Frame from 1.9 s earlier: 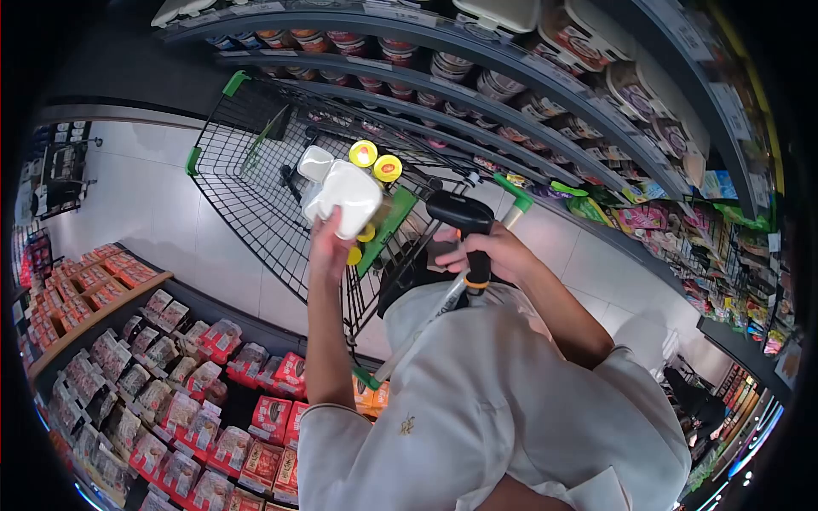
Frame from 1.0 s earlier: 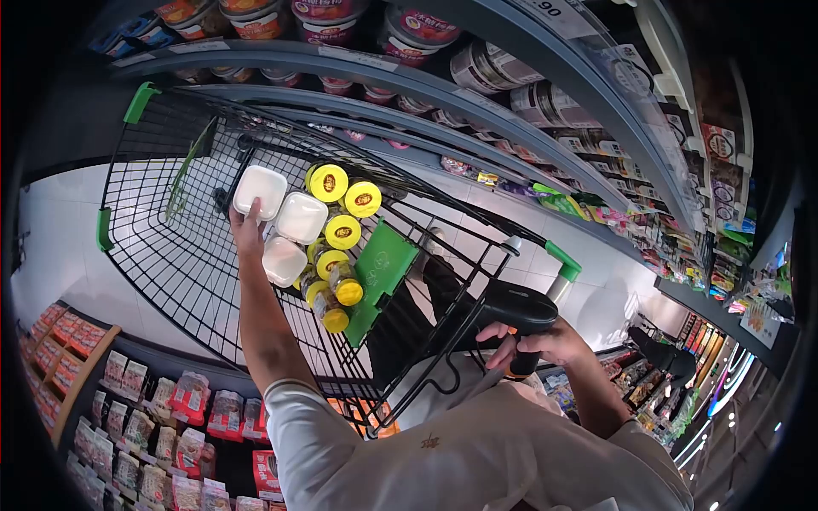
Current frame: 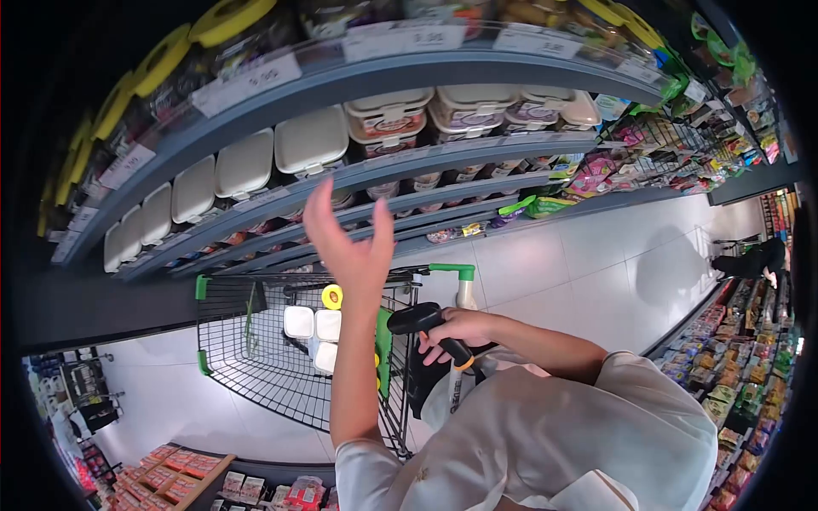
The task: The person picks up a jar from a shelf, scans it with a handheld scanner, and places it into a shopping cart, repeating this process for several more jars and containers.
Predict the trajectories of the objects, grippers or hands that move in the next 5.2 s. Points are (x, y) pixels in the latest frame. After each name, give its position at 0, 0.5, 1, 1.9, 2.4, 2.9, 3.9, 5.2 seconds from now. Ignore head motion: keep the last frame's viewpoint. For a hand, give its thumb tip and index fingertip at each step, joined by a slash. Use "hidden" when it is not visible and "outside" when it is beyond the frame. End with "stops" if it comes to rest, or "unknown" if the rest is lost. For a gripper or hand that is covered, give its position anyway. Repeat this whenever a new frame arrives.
black handheld barcode scanner: (418, 321) (441, 326) (458, 322) (542, 304) (462, 309) (437, 314) (437, 311) (442, 317)
clear square tub with white lid: (387, 112) (382, 103) (378, 139) (455, 365) (434, 362) (301, 355) (308, 347) (322, 351)
left hand: (379, 204)/(331, 180) (435, 106)/(367, 86) (431, 158)/(369, 138) (433, 412)/(427, 334) (427, 373)/(421, 351) (301, 356)/(295, 366) (308, 349)/(301, 360) (373, 266)/(349, 254)
right hand: (430, 344)/(425, 344) (454, 350)/(451, 353) (477, 340)/(472, 342) (566, 336)/(544, 322) (481, 334)/(457, 324) (451, 334)/(436, 334) (446, 333)/(436, 333) (453, 340)/(451, 341)

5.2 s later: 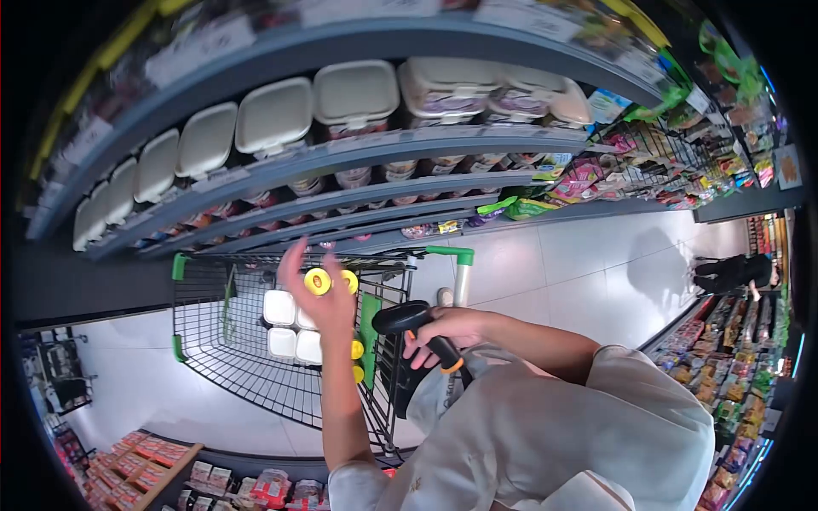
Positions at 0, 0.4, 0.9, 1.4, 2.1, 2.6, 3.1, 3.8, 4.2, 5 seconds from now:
black handheld barcode scanner: (404, 318) (457, 314) (536, 271) (602, 306) (515, 287) (415, 315) (415, 312) (413, 315) (416, 318) (478, 356)
clear square tub with white lid: (447, 86) (452, 80) (439, 93) (463, 312) (438, 333) (320, 355) (278, 344) (282, 343) (283, 342) (310, 342)
left hand: (330, 258)/(303, 243) (496, 97)/(435, 66) (491, 107)/(409, 77) (454, 361)/(462, 273) (404, 351)/(409, 310) (309, 371)/(312, 350) (274, 346)/(274, 348) (276, 347)/(272, 349) (275, 344)/(270, 358) (575, 110)/(533, 68)
right hand: (415, 344)/(413, 344) (466, 342)/(452, 341) (548, 306)/(528, 289) (618, 326)/(603, 301) (528, 322)/(508, 310) (437, 338)/(412, 333) (427, 332)/(416, 334) (425, 335)/(410, 338) (429, 344)/(416, 344) (497, 365)/(495, 359)

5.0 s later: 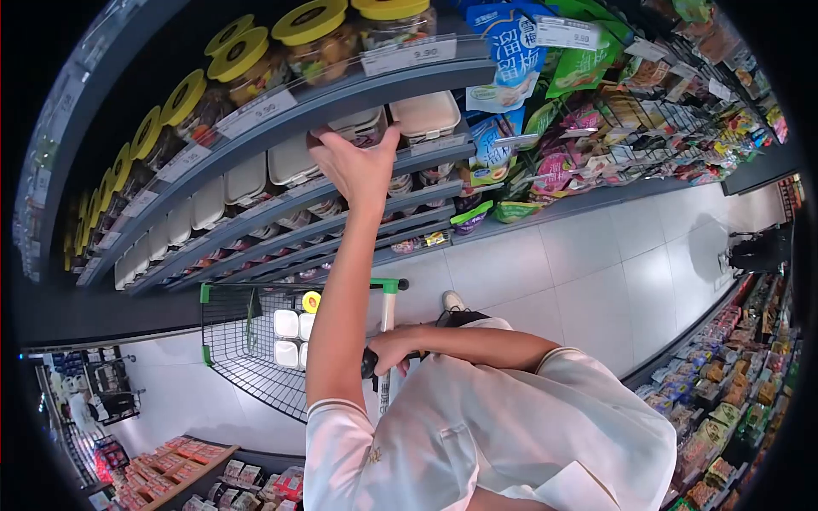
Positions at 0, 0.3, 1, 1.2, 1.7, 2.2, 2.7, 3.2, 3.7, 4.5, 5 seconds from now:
black handheld barcode scanner: (369, 363) (385, 367) (400, 355) (413, 341) (451, 314) (390, 292) (361, 306) (377, 313) (376, 311) (375, 315) (431, 317)
clear square tub with white lid: (354, 128) (348, 127) (339, 255) (340, 310) (366, 327) (366, 331) (343, 344) (326, 352) (328, 354) (320, 352) (320, 352)
left hand: (394, 129)/(319, 121) (387, 114)/(321, 117) (342, 289)/(304, 245) (326, 352)/(319, 285) (325, 335)/(348, 293) (356, 352)/(339, 323) (329, 360)/(326, 345) (323, 358)/(320, 365) (326, 361)/(319, 362) (314, 310)/(309, 307) (412, 226)/(403, 213)
right hand: (384, 372)/(392, 367) (405, 377)/(412, 371) (421, 357)/(422, 351) (439, 346)/(426, 338) (484, 327)/(455, 309) (407, 321)/(389, 305) (374, 331)/(358, 318) (387, 331)/(377, 322) (384, 332)/(377, 326) (388, 333)/(389, 333) (451, 335)/(437, 317)

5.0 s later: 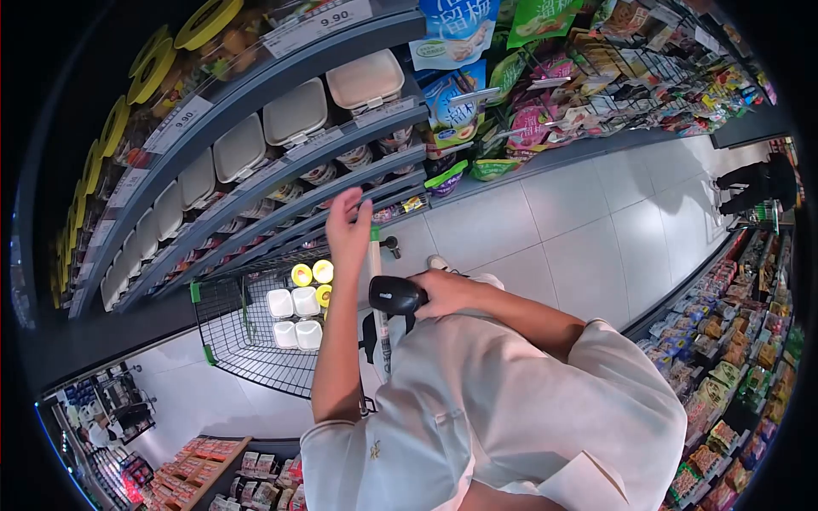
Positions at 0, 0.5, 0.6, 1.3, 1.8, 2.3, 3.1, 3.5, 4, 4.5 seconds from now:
black handheld barcode scanner: (397, 295) (466, 255) (470, 254) (485, 222) (490, 249) (447, 236) (321, 288) (326, 314) (330, 320) (335, 325)
clear round jar with silver lid: hidden (399, 134) (400, 134) (399, 160) (410, 237) (386, 247) (303, 327) (259, 294) (283, 280) (290, 280)
left hand: (368, 202)/(358, 189) (419, 121)/(393, 121) (420, 118)/(401, 118) (431, 166)/(384, 150) (400, 232)/(402, 207) (386, 254)/(366, 228) (285, 341)/(279, 321) (251, 300)/(247, 301) (275, 284)/(269, 276) (284, 283)/(278, 272)
right hand: (420, 313)/(404, 294) (475, 284)/(470, 264) (478, 283)/(473, 264) (491, 253)/(485, 239) (508, 277)/(494, 249) (464, 270)/(448, 249) (333, 319)/(319, 301) (332, 332)/(336, 327) (331, 336)/(332, 331) (332, 343)/(337, 337)

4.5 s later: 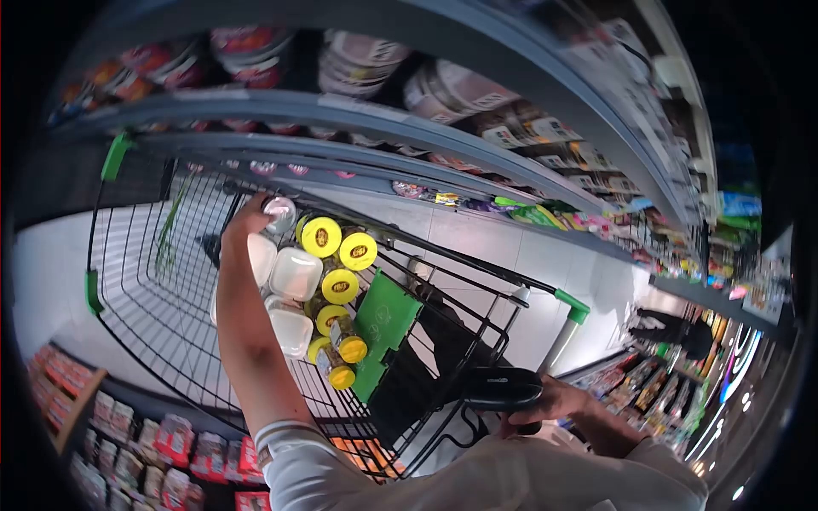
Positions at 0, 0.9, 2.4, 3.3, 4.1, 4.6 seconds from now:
black handheld barcode scanner: (500, 390) (528, 395) (665, 372) (660, 373) (547, 374) (507, 390)
clear round jar with silver lid: hidden hidden (667, 344) (658, 406) (433, 409) (270, 221)
left hand: (275, 218)/(268, 193) (626, 258)/(626, 214) (650, 336)/(630, 298) (610, 415)/(604, 343) (380, 384)/(350, 336) (266, 221)/(247, 196)
right hand: (512, 422)/(494, 407) (543, 417)/(531, 388) (661, 396)/(663, 368) (652, 405)/(650, 382) (554, 413)/(525, 388) (522, 420)/(514, 412)

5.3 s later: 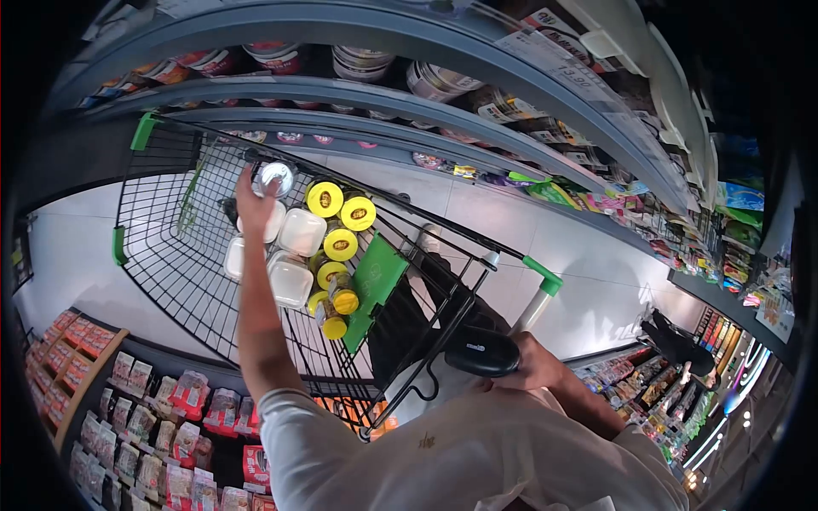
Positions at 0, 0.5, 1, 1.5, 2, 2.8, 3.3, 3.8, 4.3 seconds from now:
black handheld barcode scanner: (482, 353) (471, 348) (467, 350) (456, 348) hidden hidden (403, 351) (509, 297) (594, 411)
wire shopping cart with green trim: (281, 255) (271, 263) (257, 263) (242, 270) (221, 289) (213, 280) (221, 284) (226, 300) (223, 300)
clear round jar with silver lid: (274, 180) (262, 234) stops
clear round jar with silver lid: hidden hidden hidden hidden hidden (581, 143) (590, 212) (579, 362) (460, 370)
left hand: (273, 180)/(248, 165) (381, 390)/(373, 383) (386, 387)/(374, 376) (365, 383)/(357, 376) (569, 325)/(567, 293) (607, 138)/(579, 106) (610, 231)/(570, 191) (573, 418)/(577, 296) (422, 418)/(466, 300)
right hand: (495, 381)/(489, 372) (489, 378)/(483, 369) (490, 371)/(481, 361) (476, 371)/(471, 357) (438, 371)/(427, 341) (413, 354)/(393, 338) (443, 359)/(422, 344) (504, 330)/(486, 304) (600, 430)/(598, 401)

